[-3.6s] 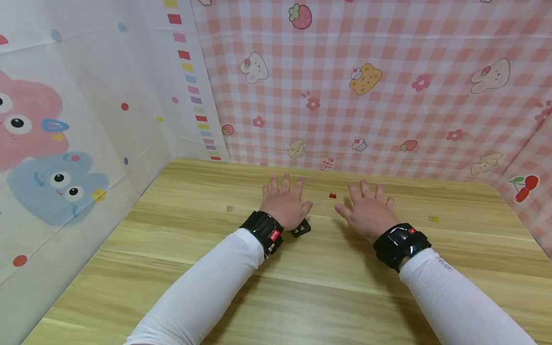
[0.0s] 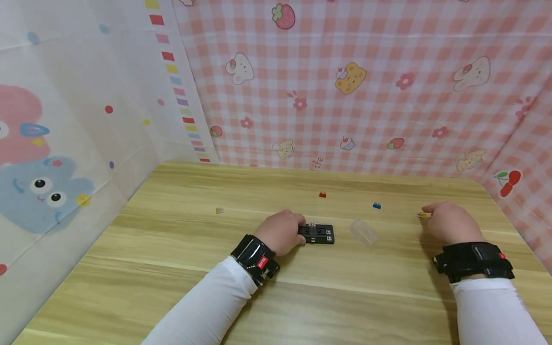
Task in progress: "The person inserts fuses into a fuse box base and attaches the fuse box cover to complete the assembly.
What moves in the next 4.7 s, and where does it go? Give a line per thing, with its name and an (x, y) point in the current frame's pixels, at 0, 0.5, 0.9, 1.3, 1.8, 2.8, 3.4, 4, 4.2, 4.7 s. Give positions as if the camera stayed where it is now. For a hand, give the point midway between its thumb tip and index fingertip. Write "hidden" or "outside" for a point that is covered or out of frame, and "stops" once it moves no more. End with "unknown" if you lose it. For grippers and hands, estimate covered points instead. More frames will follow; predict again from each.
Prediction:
yellow blade fuse: (423, 215) hidden hidden hidden hidden (379, 199) (337, 206) (310, 218) (307, 221) (306, 223)
right hand: (420, 214) (417, 220) (417, 218) (416, 215) (417, 217) (373, 198) (334, 204) (309, 216) (306, 219) (305, 222)

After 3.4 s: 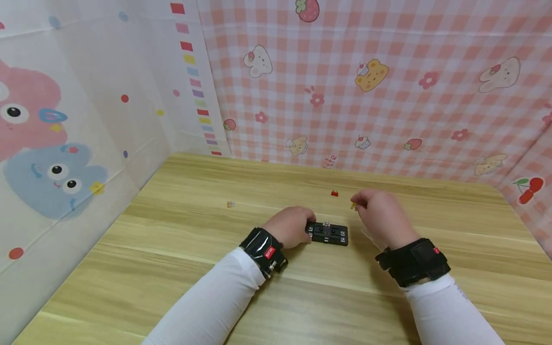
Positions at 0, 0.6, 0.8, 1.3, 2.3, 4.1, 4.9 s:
yellow blade fuse: (354, 206) (326, 217) (322, 220) (321, 222) (320, 223) hidden hidden
right hand: (348, 203) (323, 215) (320, 218) (318, 221) stops

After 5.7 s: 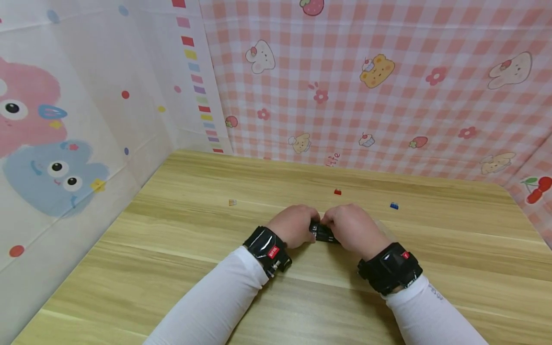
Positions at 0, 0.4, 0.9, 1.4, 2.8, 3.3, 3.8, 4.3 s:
right hand: (322, 223) (321, 223) (321, 223) (321, 223) (345, 203) (370, 196) (383, 196) (389, 199)

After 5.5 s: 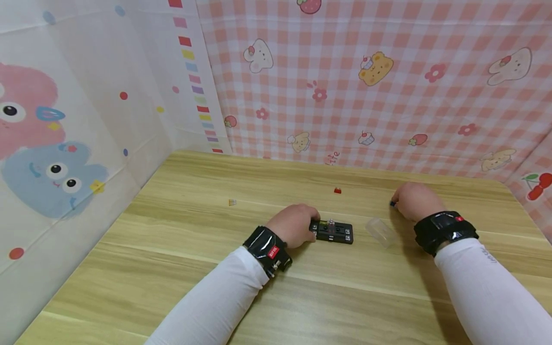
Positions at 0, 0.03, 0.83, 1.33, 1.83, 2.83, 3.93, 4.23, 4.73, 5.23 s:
blue blade fuse: (392, 203) (392, 203) (393, 205) (393, 205) (389, 202) (381, 194) (353, 213) (347, 217) (341, 221) (339, 222)
right hand: (388, 201) (388, 201) (388, 203) (389, 203) (390, 204) (377, 195) (348, 211) (343, 215) (337, 219) (336, 221)

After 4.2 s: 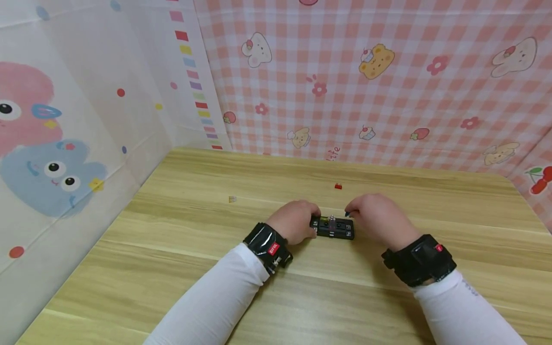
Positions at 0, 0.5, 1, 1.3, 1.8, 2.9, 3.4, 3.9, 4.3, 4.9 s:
right hand: (344, 211) (338, 215) (336, 217) stops

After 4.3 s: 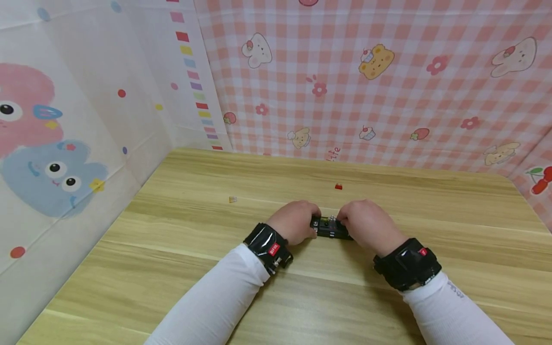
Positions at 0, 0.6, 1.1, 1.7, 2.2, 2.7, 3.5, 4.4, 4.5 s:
right hand: (336, 221) (336, 221) (336, 220) (336, 221) (338, 213) (344, 189) (337, 180) (334, 183) (333, 183)

